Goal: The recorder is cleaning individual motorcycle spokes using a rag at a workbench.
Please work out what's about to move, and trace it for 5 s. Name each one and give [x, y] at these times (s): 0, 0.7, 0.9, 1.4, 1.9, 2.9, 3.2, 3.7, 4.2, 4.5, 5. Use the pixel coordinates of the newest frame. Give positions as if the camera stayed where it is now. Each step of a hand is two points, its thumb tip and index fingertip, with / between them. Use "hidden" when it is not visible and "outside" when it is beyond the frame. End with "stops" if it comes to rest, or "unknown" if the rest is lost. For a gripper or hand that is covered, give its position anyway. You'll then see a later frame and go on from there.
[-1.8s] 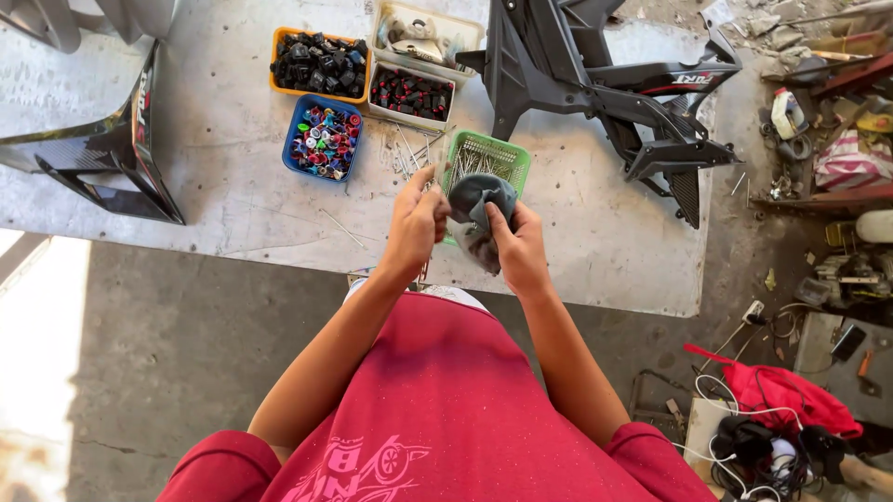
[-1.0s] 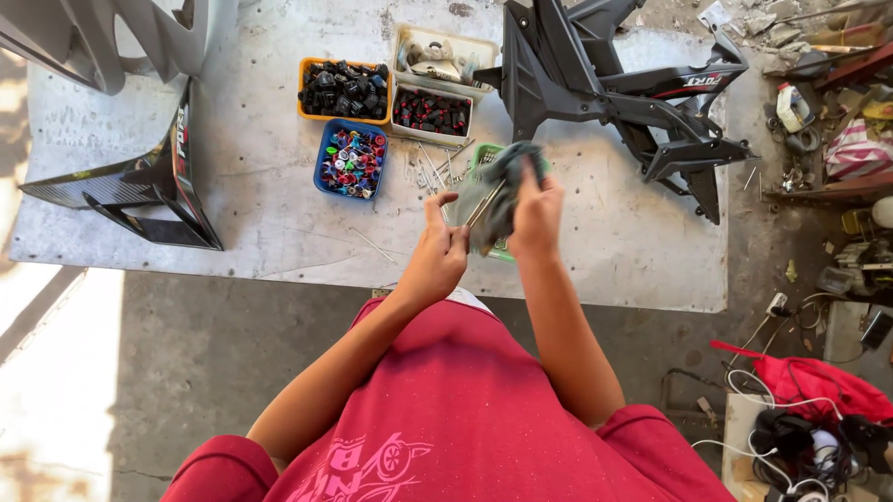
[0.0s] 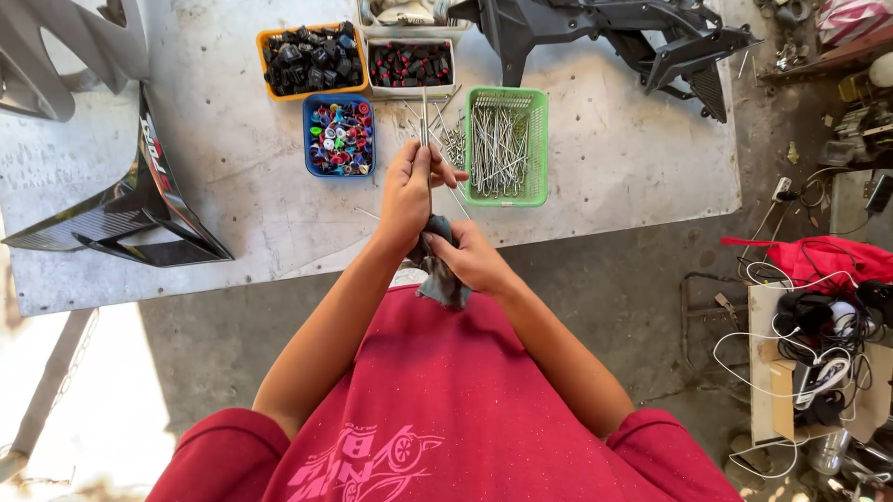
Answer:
blue-grey rag: [441, 265] [486, 214] [486, 201] [486, 200] [444, 216] [549, 198] [584, 203] [577, 187] [501, 203] [460, 229] [480, 209]
bunch of steel spokes: hidden [422, 200] [420, 190] [416, 181] [439, 254] [506, 176] [582, 183] [577, 174] [502, 159] [464, 176] [492, 159]
left hand: [423, 149]/[438, 160] [425, 229]/[423, 234] [434, 212]/[428, 220] [427, 205]/[424, 207] [441, 254]/[443, 254] [517, 218]/[517, 226] [581, 235]/[591, 246] [578, 220]/[591, 239] [479, 209]/[483, 239] [447, 230]/[454, 264] [466, 217]/[459, 254]
right hand: [425, 241]/[431, 260] [492, 195]/[492, 207] [489, 183]/[493, 192] [491, 193]/[495, 196] [464, 194]/[453, 201] [556, 194]/[548, 189] [597, 163]/[581, 156] [577, 173]/[568, 168] [489, 196]/[490, 204] [451, 218]/[449, 225] [474, 191]/[476, 204]

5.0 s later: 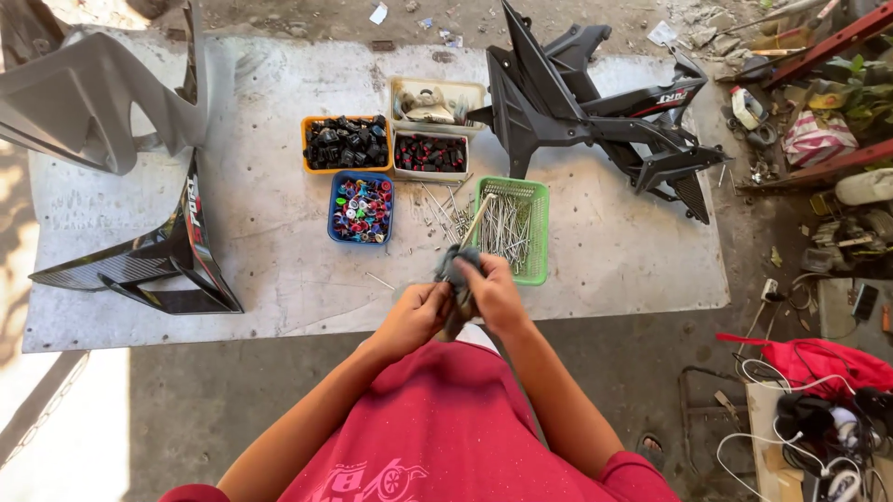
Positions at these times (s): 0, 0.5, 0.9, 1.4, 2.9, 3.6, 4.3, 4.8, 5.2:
blue-grey rag: [459, 276] [520, 250] [568, 247] [535, 264] [480, 262] [513, 239] [508, 259] [527, 281] [521, 276]
bunch of steel spokes: [470, 234] [531, 204] [574, 201] [524, 233] [470, 263] [503, 251] [515, 219] [517, 240] hidden
left hand: [445, 281]/[436, 313] [515, 255]/[512, 286] [558, 252]/[553, 280] [524, 198]/[539, 222] [459, 274]/[456, 301] [490, 267]/[492, 293] [496, 251]/[505, 270] [425, 315]/[415, 318] [400, 295]/[390, 305]
right hand: [456, 260]/[456, 272] [513, 238]/[517, 249] [563, 231]/[565, 247] [526, 257]/[525, 267] [493, 223]/[485, 237] [531, 210]/[520, 220] [502, 241]/[501, 250] [521, 259]/[527, 266] [511, 271]/[520, 279]

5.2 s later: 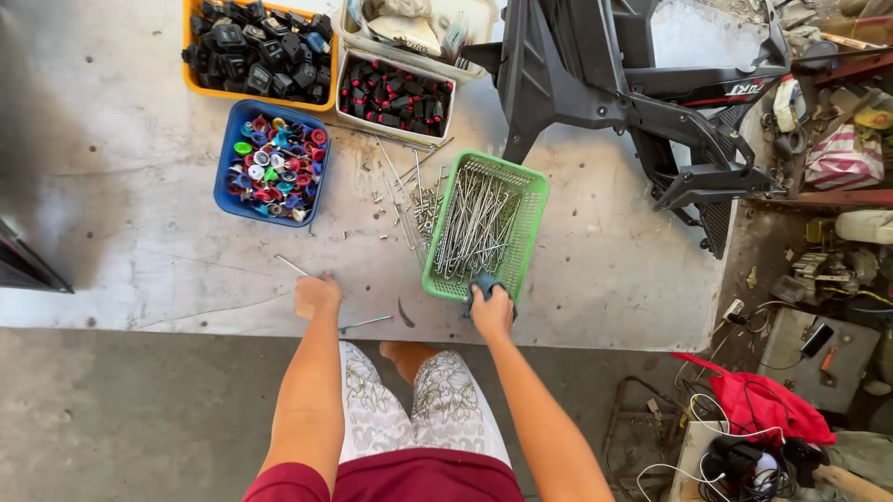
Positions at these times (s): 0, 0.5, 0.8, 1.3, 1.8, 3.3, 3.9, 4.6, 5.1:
blue-grey rag: [486, 293] [432, 332] [406, 376] [446, 405] [369, 454] [410, 419] [431, 449] outside outside
steel spoke: [297, 269] [368, 314] [452, 387] outside outside outside outside outside outside
left hand: [326, 276]/[311, 286] [369, 302]/[373, 304] [407, 378]/[413, 383] [401, 432]/[396, 461] [342, 495]/outside [367, 493]/outside [378, 482]/outside outside/[338, 488] [366, 381]/[373, 376]
right hand: [475, 286]/[484, 294] [435, 335]/[429, 327] [418, 386]/[411, 387] [474, 390]/[463, 372] [353, 449]/[344, 451] [419, 405]/[405, 361] [488, 393]/[449, 392] outside outside

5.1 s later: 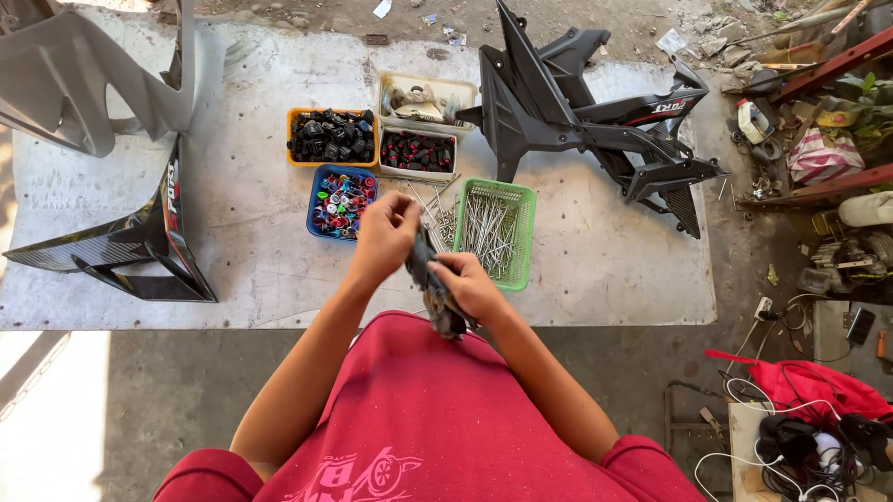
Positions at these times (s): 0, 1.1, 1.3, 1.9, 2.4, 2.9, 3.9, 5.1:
blue-grey rag: [434, 283] [464, 352] [465, 348] [453, 295] [463, 268] [423, 237] [436, 239] [434, 255]
steel spoke: [416, 227] [458, 231] hidden hidden hidden hidden hidden hidden
steel spoke: hidden [415, 232] [416, 223] [406, 248] [447, 276] [431, 247] [434, 255] [429, 226]
left hand: [420, 209]/[423, 212] [447, 232]/[447, 229] [417, 218]/[414, 223] [407, 251]/[406, 250] [445, 287]/[445, 292] [444, 245]/[446, 268] [437, 256]/[423, 292] [436, 222]/[432, 219]
right hand: [428, 268]/[424, 283] [464, 331]/[459, 341] [465, 331]/[460, 339] [459, 289]/[450, 290] [461, 271]/[456, 263] [443, 239]/[439, 233] [438, 238]/[438, 237] [433, 247]/[427, 247]

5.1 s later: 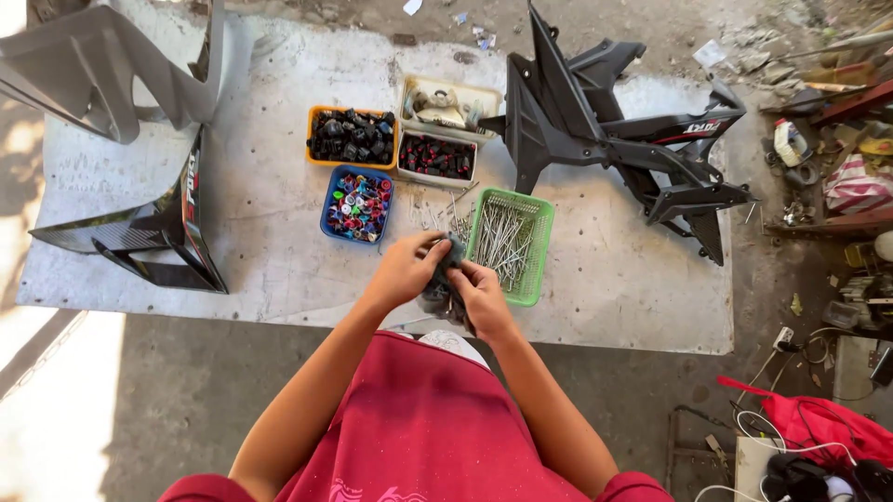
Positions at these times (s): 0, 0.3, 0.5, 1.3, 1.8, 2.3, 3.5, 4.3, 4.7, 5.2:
blue-grey rag: [445, 276] [440, 303] [481, 294] [478, 319] [457, 273] [451, 254] [434, 248] [457, 286] [463, 302] [455, 293]
steel spoke: [442, 248] [446, 238] [467, 237] hidden hidden hidden hidden hidden hidden hidden
a few steel spokes: [445, 197] [445, 197] [445, 197] [448, 225] [462, 254] [461, 240] hidden [443, 225] [455, 235] [446, 231]
left hand: [449, 245]/[446, 239] [450, 224]/[458, 230] [453, 231]/[463, 236] [454, 233]/[449, 240] [450, 270]/[455, 268] [444, 262]/[451, 279] [442, 267]/[448, 296] [450, 224]/[448, 223] [460, 236]/[463, 242] [443, 211]/[443, 224]
right hand: [445, 269]/[438, 268] [446, 288]/[436, 290] [501, 280]/[494, 283] [491, 311]/[482, 316] [464, 278]/[460, 270] [482, 257]/[461, 245] [449, 234]/[436, 239] [466, 253]/[452, 258] [468, 257]/[457, 270] [460, 262]/[447, 273]

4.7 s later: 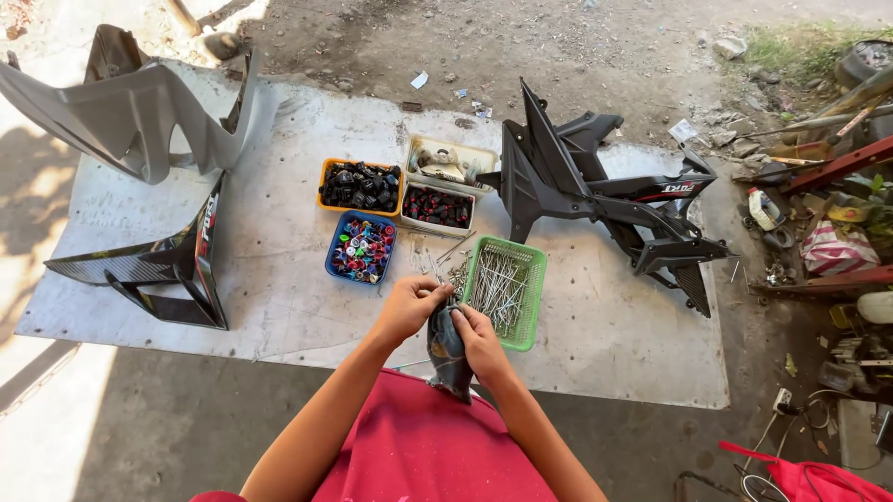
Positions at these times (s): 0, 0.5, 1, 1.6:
blue-grey rag: [448, 349] [441, 340] [461, 363] [480, 383]
a few steel spokes: [444, 289] [435, 285] [435, 275] [481, 277]
left hand: [447, 288]/[450, 294] [432, 266]/[432, 278] [418, 231]/[423, 243] [463, 279]/[453, 274]
right hand: [454, 307]/[443, 318] [447, 312]/[434, 321] [462, 337]/[452, 345] [483, 356]/[476, 365]

